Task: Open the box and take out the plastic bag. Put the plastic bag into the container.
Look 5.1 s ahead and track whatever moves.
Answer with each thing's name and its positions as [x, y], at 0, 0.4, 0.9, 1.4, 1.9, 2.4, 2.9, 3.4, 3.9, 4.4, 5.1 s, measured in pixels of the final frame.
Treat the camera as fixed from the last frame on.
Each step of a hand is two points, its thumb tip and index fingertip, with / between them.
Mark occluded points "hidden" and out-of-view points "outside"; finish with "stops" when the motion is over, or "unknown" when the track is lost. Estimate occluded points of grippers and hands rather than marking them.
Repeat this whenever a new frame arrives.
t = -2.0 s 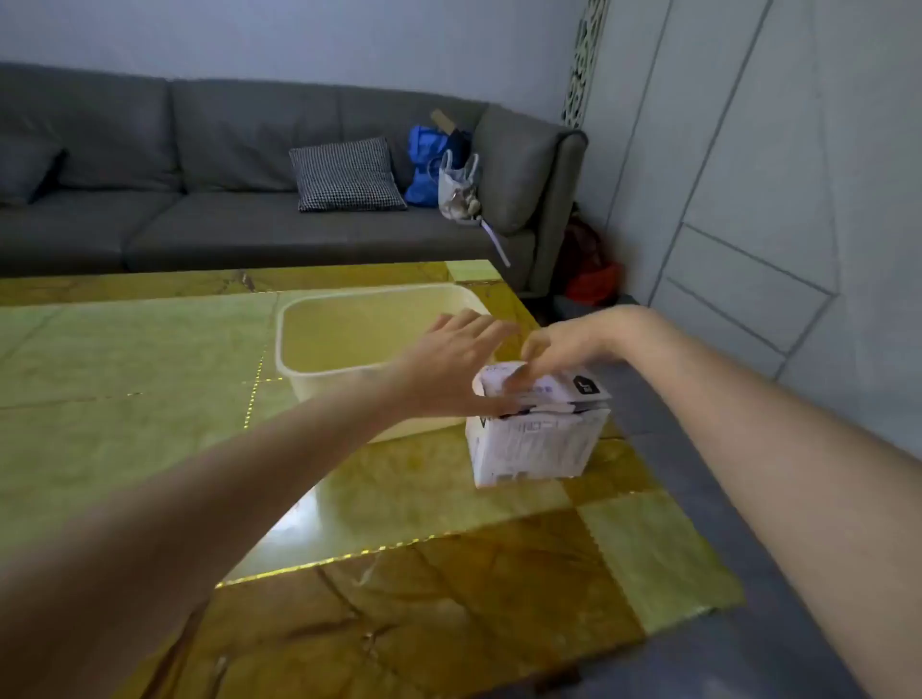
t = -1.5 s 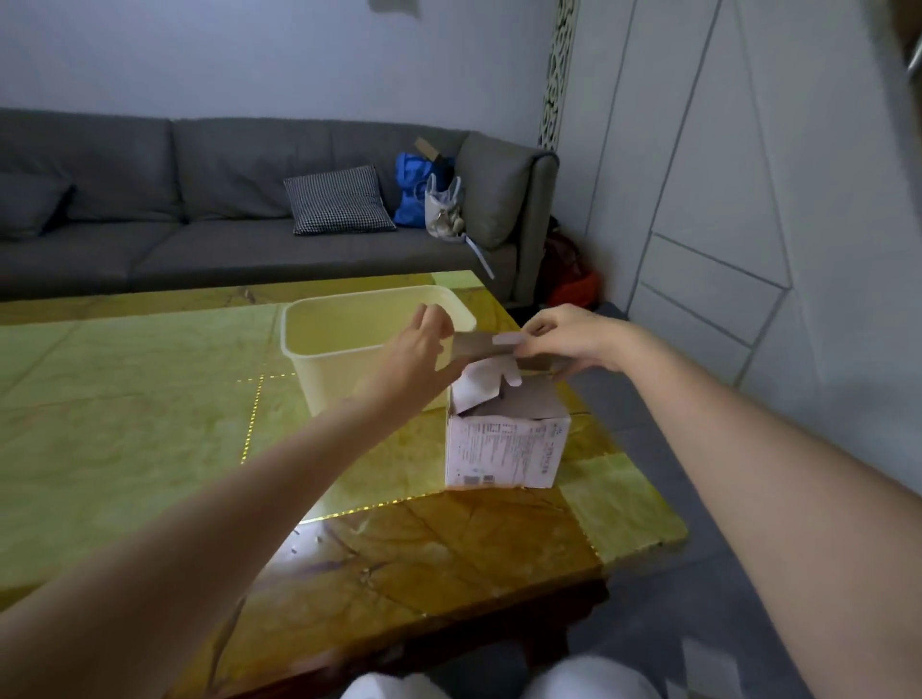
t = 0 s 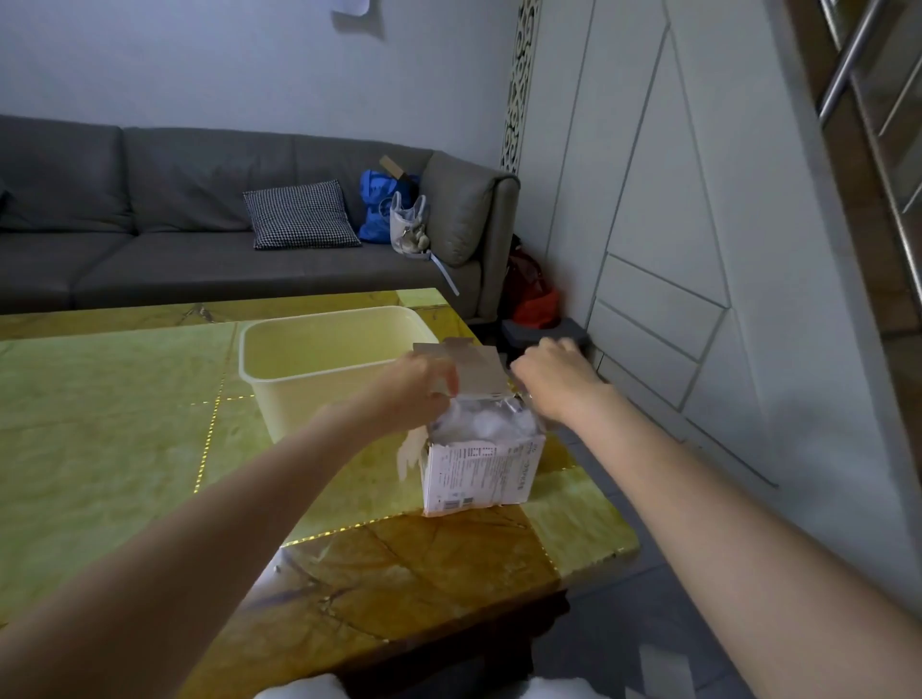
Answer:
clear plastic bag: [480, 419] [473, 397] [470, 383] [466, 373] [472, 360] [477, 333] [498, 319] [509, 332] [468, 343] [408, 318] [346, 334]
left hand: [444, 388]/[458, 383] [448, 379]/[470, 367] [458, 352]/[456, 353] [465, 332]/[469, 332] [487, 346]/[482, 342] [448, 286]/[457, 313] [449, 398]/[452, 395] [485, 350]/[475, 349] [469, 283]/[445, 318] [337, 285]/[341, 290] [319, 284]/[300, 270]
right hand: [536, 383]/[518, 376] [488, 377]/[479, 381] [480, 361]/[476, 364] [466, 341]/[472, 345] [498, 327]/[484, 314] [510, 292]/[516, 283] [533, 296]/[527, 293] [532, 311]/[532, 308] [447, 332]/[442, 288] [478, 259]/[463, 263] [404, 309]/[394, 296]

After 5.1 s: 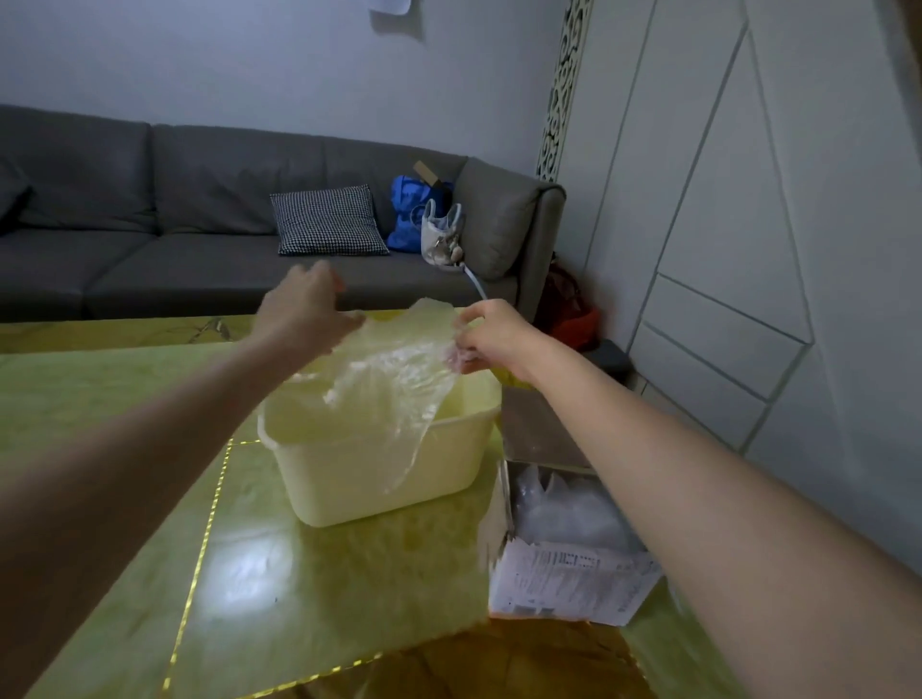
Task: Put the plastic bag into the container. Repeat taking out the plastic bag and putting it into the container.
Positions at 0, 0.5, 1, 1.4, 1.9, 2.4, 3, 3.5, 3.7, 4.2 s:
clear plastic bag: [393, 382] [431, 402] hidden hidden hidden hidden hidden hidden hidden hidden
clear plastic bag: hidden hidden hidden hidden [570, 512] [610, 493] [607, 482] [601, 461] [627, 475] [595, 465]
right hand: [466, 350]/[451, 331] [438, 348]/[424, 354] [423, 379]/[415, 397] [564, 512]/[565, 489] [588, 539]/[585, 514] [594, 447]/[602, 439] [624, 411]/[625, 402] [629, 418]/[619, 386] [621, 435]/[609, 402] [620, 419]/[617, 412]

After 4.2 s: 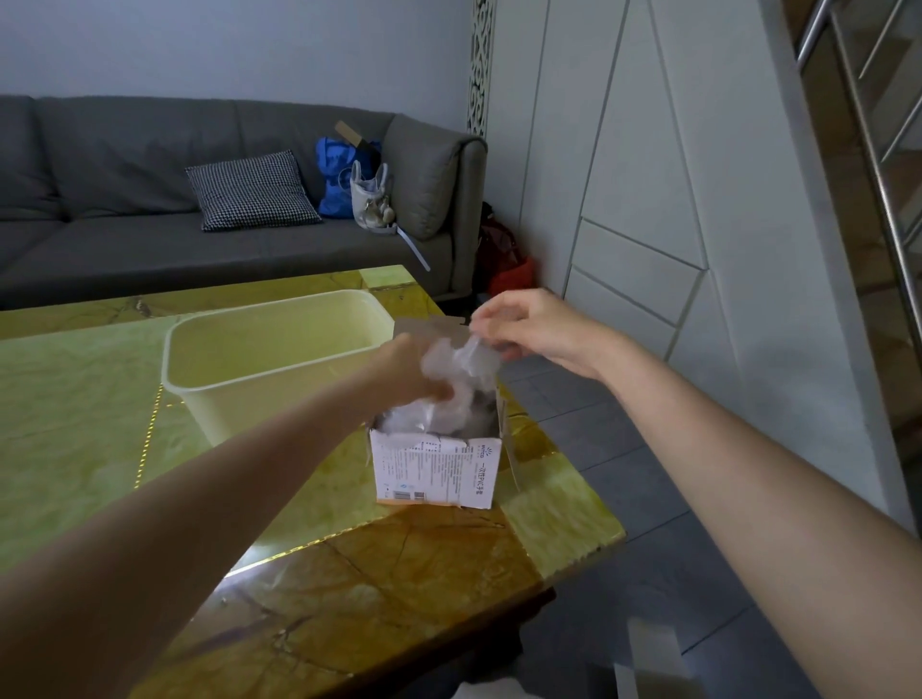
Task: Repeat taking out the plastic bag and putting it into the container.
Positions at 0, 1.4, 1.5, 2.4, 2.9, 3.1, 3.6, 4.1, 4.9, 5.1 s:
clear plastic bag: [461, 375] [457, 362] [474, 353] [393, 287] [409, 258] [391, 300] [345, 321] [299, 317] [320, 357] [326, 366]
left hand: [455, 390]/[438, 362] [441, 378]/[467, 335] [440, 391]/[469, 376] [395, 273]/[389, 277] [297, 291]/[297, 288] [321, 254]/[288, 251] [335, 262]/[326, 267] [349, 277]/[294, 193] [278, 380]/[270, 384] [247, 391]/[239, 392]
right hand: [471, 332]/[471, 328] [478, 354]/[485, 356] [502, 330]/[501, 331] [415, 320]/[396, 273] [480, 251]/[480, 245] [441, 246]/[434, 232] [381, 253]/[372, 217] [307, 214]/[289, 205] [357, 349]/[353, 350] [348, 349]/[351, 347]

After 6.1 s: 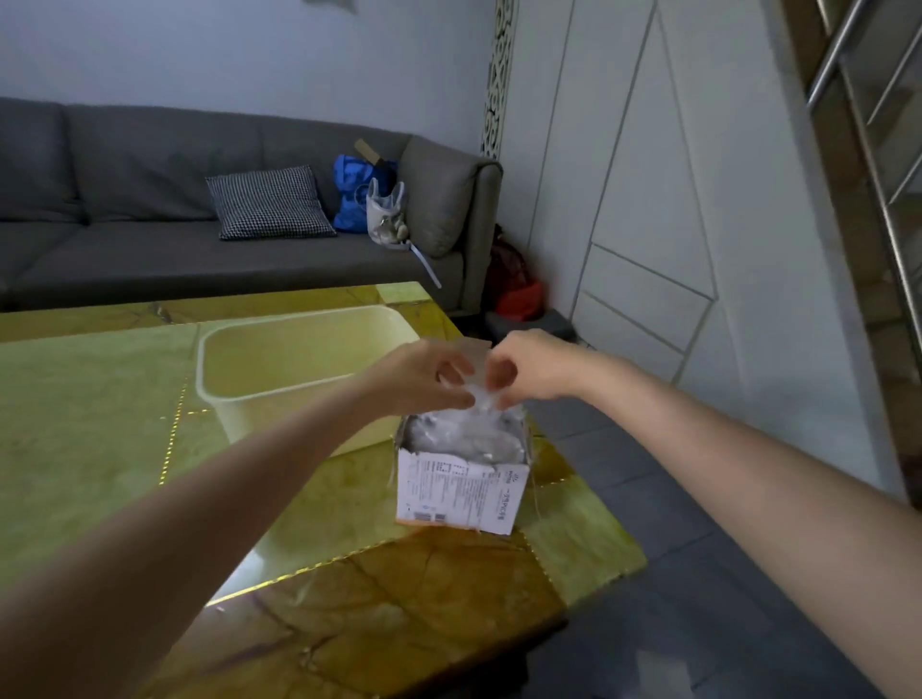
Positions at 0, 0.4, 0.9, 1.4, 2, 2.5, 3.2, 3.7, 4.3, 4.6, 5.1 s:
clear plastic bag: [473, 406] [497, 391] [499, 398] [489, 376] [510, 355] [498, 320] [407, 249] [433, 337] [450, 359] [393, 346] [322, 329]
left hand: [470, 394]/[473, 368] [446, 379]/[455, 389] [491, 372]/[482, 377] [433, 377]/[438, 383] [470, 421]/[496, 407] [478, 460]/[504, 458] [385, 221]/[333, 171] [403, 360]/[401, 350] [424, 380]/[426, 354] [422, 292]/[383, 245] [250, 360]/[270, 296]
right hand: [490, 408]/[486, 390] [502, 313]/[499, 319] [504, 317]/[502, 321] [550, 292]/[535, 291] [578, 290]/[564, 288] [568, 227]/[558, 229] [506, 187]/[501, 173] [509, 361]/[506, 364] [452, 306]/[445, 309] [369, 216]/[375, 241] [367, 323]/[374, 295]

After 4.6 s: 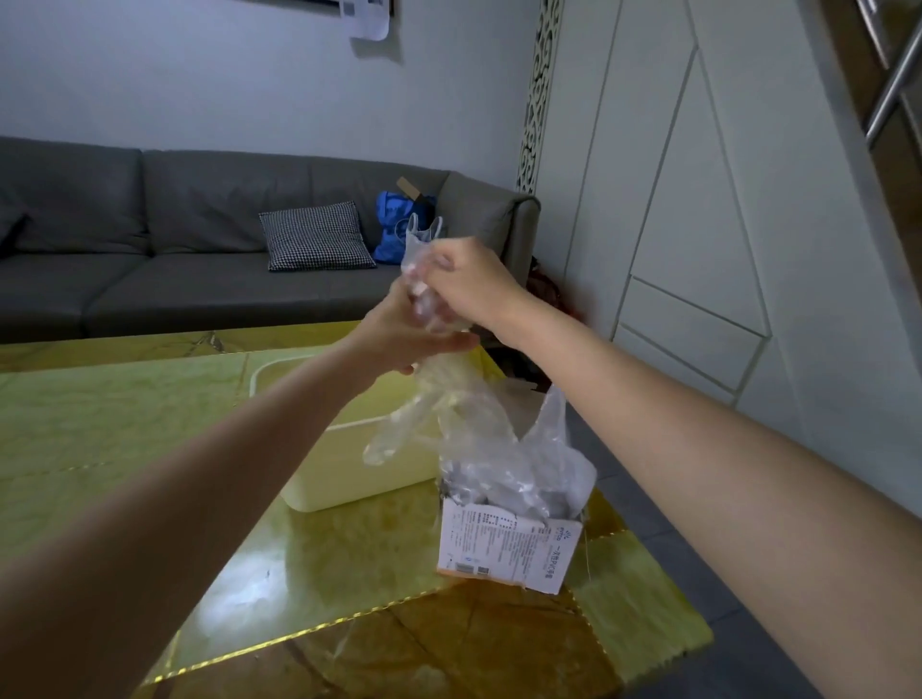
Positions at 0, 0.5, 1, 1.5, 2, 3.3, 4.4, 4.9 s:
clear plastic bag: [439, 389] [366, 366] [381, 419] hidden hidden hidden hidden hidden
clear plastic bag: [526, 464] [526, 464] [526, 464] [526, 464] [521, 459] [538, 443] [532, 364] [447, 311]
left hand: [471, 336]/[432, 287] [298, 397]/[319, 334] [328, 448]/[338, 445] [379, 359]/[395, 361] [553, 440]/[554, 404] [472, 483]/[538, 409] [500, 433]/[527, 439] [373, 312]/[381, 317]
right hand: [422, 262]/[425, 285] [410, 360]/[417, 332] [406, 402]/[409, 391] [403, 361]/[397, 373] [565, 476]/[592, 465] [550, 409]/[546, 413] [555, 291]/[552, 287] [462, 221]/[454, 219]

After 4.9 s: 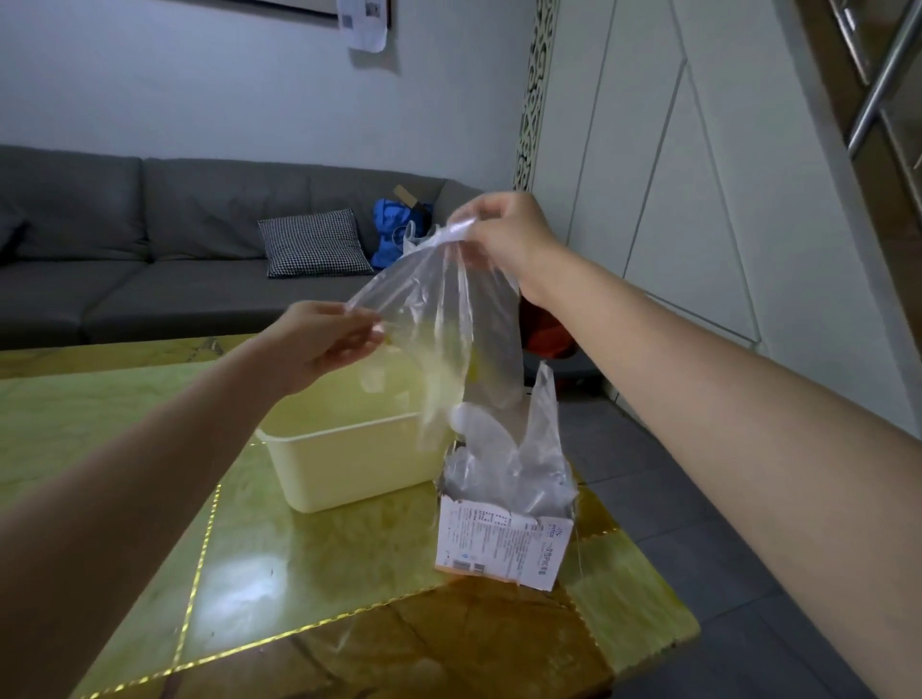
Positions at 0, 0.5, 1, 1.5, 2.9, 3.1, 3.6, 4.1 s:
clear plastic bag: [444, 317] [360, 372] [392, 416] hidden hidden hidden hidden hidden
clear plastic bag: [519, 454] [519, 454] [519, 454] [519, 454] [538, 376] [520, 373] [464, 372] [459, 348]
left hand: [374, 319]/[381, 323] [333, 317]/[345, 304] [330, 442]/[342, 444] [318, 455]/[326, 456] [523, 475]/[519, 461] [515, 398]/[501, 373] [463, 327]/[461, 333] [457, 283]/[454, 291]
right hand: [458, 233]/[451, 230] [410, 350]/[414, 340] [409, 381]/[416, 365] [410, 412]/[420, 417] [534, 312]/[538, 320] [531, 300]/[528, 294] [513, 325]/[512, 318] [484, 283]/[504, 258]

